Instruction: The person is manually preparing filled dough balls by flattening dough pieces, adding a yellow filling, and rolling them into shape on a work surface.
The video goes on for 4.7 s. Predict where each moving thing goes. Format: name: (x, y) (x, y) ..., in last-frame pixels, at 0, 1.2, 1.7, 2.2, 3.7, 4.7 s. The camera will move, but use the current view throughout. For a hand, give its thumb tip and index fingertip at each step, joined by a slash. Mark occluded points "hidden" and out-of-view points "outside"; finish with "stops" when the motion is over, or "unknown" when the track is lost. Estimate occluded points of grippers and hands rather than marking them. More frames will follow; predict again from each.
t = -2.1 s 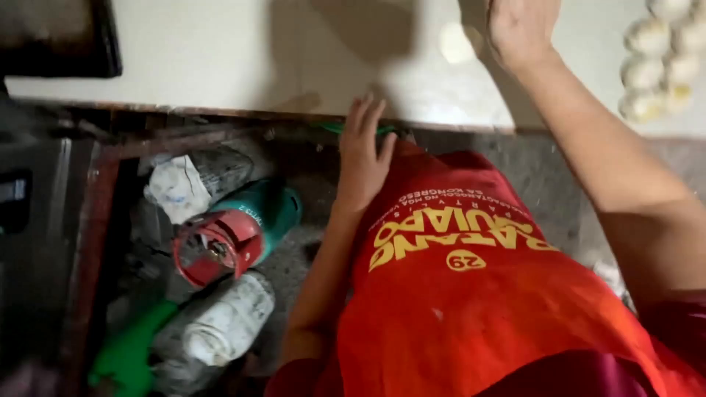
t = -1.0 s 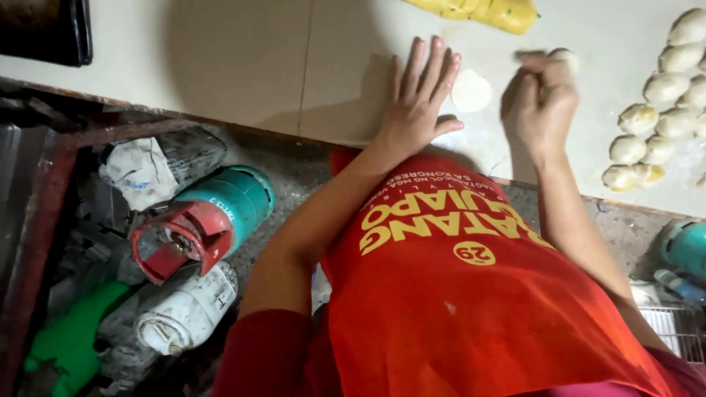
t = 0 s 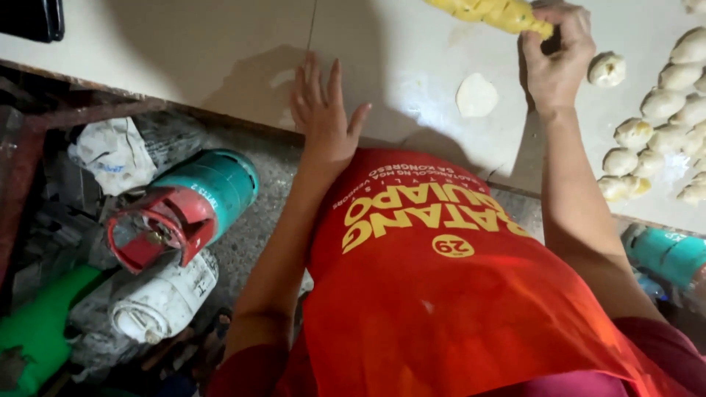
filled dough ball: (607, 69) (561, 88) hidden hidden hidden hidden
yellow filling log: (485, 9) outside stops
left hand: (368, 104)/(337, 62) (380, 113)/(367, 74) (374, 90)/(361, 52) (390, 95)/(382, 57) (527, 74)/(531, 8) (467, 1)/outside
right hand: (531, 26)/(535, 19) (556, 100)/(564, 73) unknown

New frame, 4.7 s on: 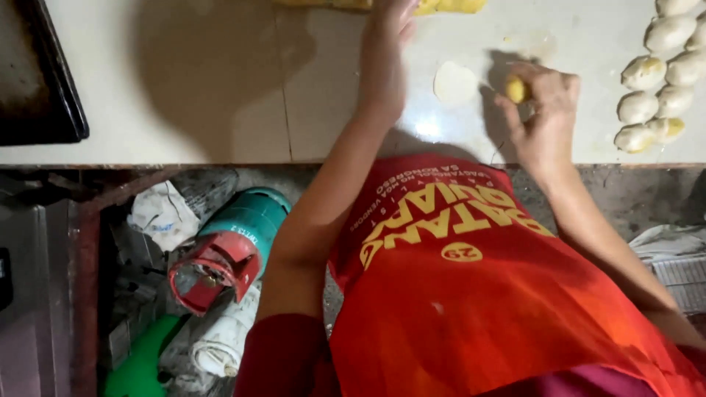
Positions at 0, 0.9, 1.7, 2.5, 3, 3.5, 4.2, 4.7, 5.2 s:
white dough wrapper: (456, 84) (455, 88) (450, 84) (449, 81) (477, 39) (478, 34) outside outside outside
yellow filling portion: (515, 88) (445, 90) (445, 86) (442, 88) hidden hidden hidden hidden hidden
left hand: outside (444, 96)/(449, 70) (442, 91)/(443, 87) (438, 96)/(440, 62) (461, 52)/(463, 20) (451, 61)/(453, 33) (353, 85)/(354, 65) (396, 86)/(403, 67) (343, 121)/(337, 105)
right hand: (499, 95)/(515, 69) (460, 81)/(465, 93) (447, 103)/(456, 72) (461, 86)/(464, 59) (496, 38)/(493, 31) (472, 42)/(478, 13) outside (447, 8)/outside outside

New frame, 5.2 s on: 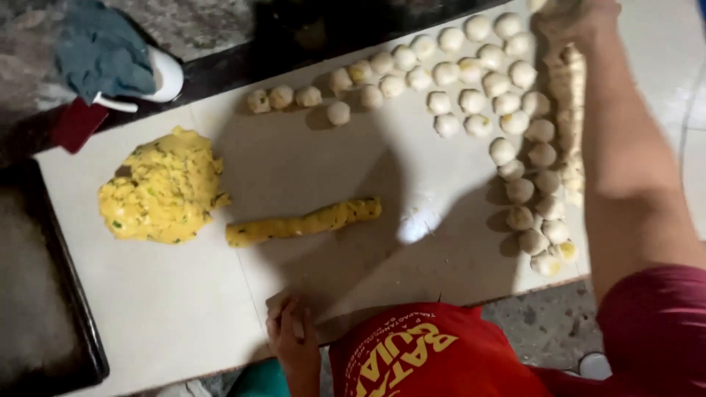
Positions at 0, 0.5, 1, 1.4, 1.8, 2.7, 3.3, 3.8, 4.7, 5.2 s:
yellow filling log: (304, 224) (304, 224) (304, 224) (304, 224) (304, 224) (271, 263) (220, 331) (216, 377) stops
white dough wrapper: hidden hidden (396, 258) (365, 280) (374, 264) (360, 281) stops
lump of pale dough: hidden (559, 42) (344, 270) (264, 283) stops
yellow filling portion: hidden hidden hidden hidden hidden hidden (383, 201) (411, 224) (371, 271) (394, 280)
left hand: (305, 310)/(298, 297) (362, 282)/(353, 260) (355, 274)/(349, 255) (322, 298)/(317, 278) (386, 295)/(342, 265) (326, 291)/(301, 260) (344, 243)/(332, 221) (389, 216)/(391, 208) (320, 221)/(368, 180) (353, 241)/(355, 228)
right hand: (536, 30)/(544, 33) (555, 34)/(573, 10) (392, 270)/(396, 265) (367, 240)/(368, 217) (332, 234)/(333, 196) (359, 212)/(356, 207) (380, 205)/(383, 186) (393, 231)/(390, 221) (371, 279)/(358, 208) (387, 287)/(383, 271)

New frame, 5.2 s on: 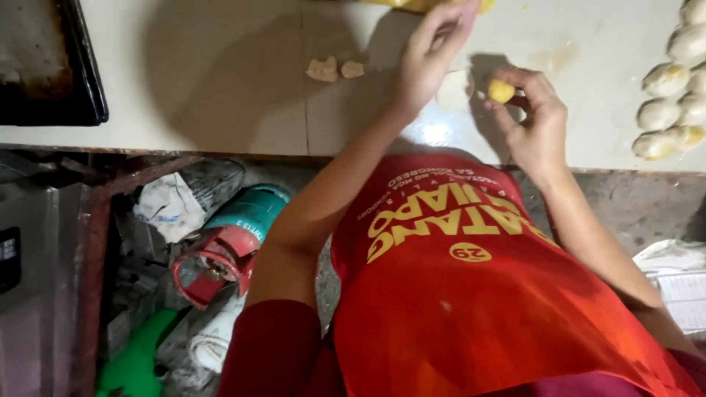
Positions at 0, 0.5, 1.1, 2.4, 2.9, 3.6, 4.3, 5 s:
white dough wrapper: (455, 89) (450, 81) (452, 94) (496, 99) (538, 49) (582, 29) (567, 36) (567, 36)
white dough wrapper: (352, 69) (352, 69) (352, 69) (352, 69) (352, 69) (353, 67) (405, 73) (459, 80)
yellow filling portion: (501, 90) (447, 91) (443, 94) (487, 101) hidden hidden hidden hidden
left hand: (468, 26)/(473, 13) (440, 106)/(442, 81) (447, 104)/(450, 84) (471, 110)/(483, 82) (512, 68)/(522, 42) (352, 84)/(343, 54) (426, 96)/(417, 53) (463, 130)/(462, 80)
right hand: (485, 100)/(495, 74) (458, 74)/(468, 57) (477, 126)/(446, 103) (491, 120)/(526, 77) (555, 56)/(571, 67) (557, 36)/outside unknown

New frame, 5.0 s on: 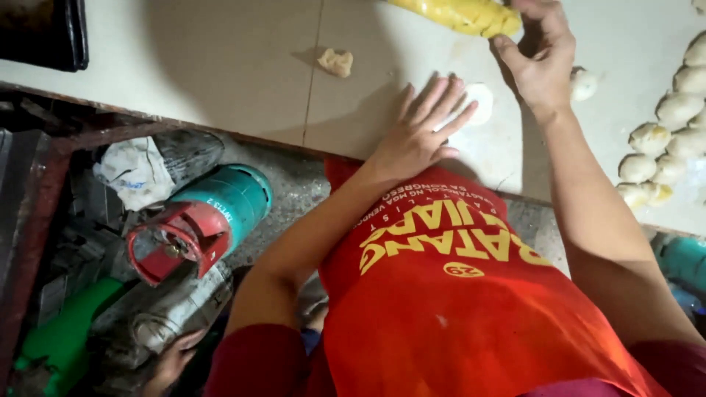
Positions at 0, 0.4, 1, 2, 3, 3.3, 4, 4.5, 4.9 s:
yellow filling log: (455, 12) (444, 8) (466, 28) stops
white dough wrapper: (475, 104) (475, 104) (475, 104) (475, 104) (475, 104) (477, 104) (481, 107) (478, 115) (494, 102)
yellow filling portion: hidden hidden outside (532, 69) (471, 105) (477, 102) (475, 108) (471, 115) (490, 105)
left hand: (463, 152)/(473, 104) (407, 110)/(405, 64) outside (507, 19)/(522, 10) (427, 94)/(435, 72) (465, 116)/(472, 96) (472, 104)/(469, 101) (466, 116)/(483, 109) (485, 120)/(490, 98)
right hand: (500, 31)/(515, 7) (486, 30)/(493, 3) outside outside (465, 112)/(485, 69) (490, 91)/(493, 89) (495, 107)/(497, 105) (506, 138)/(493, 121) (456, 131)/(520, 75)

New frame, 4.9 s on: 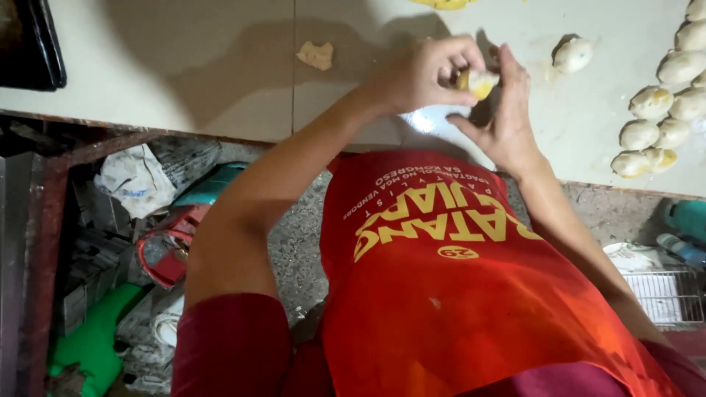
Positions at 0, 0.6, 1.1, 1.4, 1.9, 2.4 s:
white dough wrapper: (480, 83) (451, 87) (461, 84) (488, 56) (505, 56) (508, 84)
yellow filling portion: (477, 85) (452, 84) (458, 83) hidden hidden hidden
left hand: (473, 102)/(476, 78) (448, 86)/(439, 88) (457, 83)/(461, 56) (452, 61)/(447, 15) (481, 66)/(484, 67) (470, 85)/(479, 53)
right hand: (445, 115)/(506, 51) (451, 95)/(463, 88) (472, 82)/(476, 66) (476, 72)/(507, 29) (480, 75)/(499, 29) (483, 97)/(553, 36)

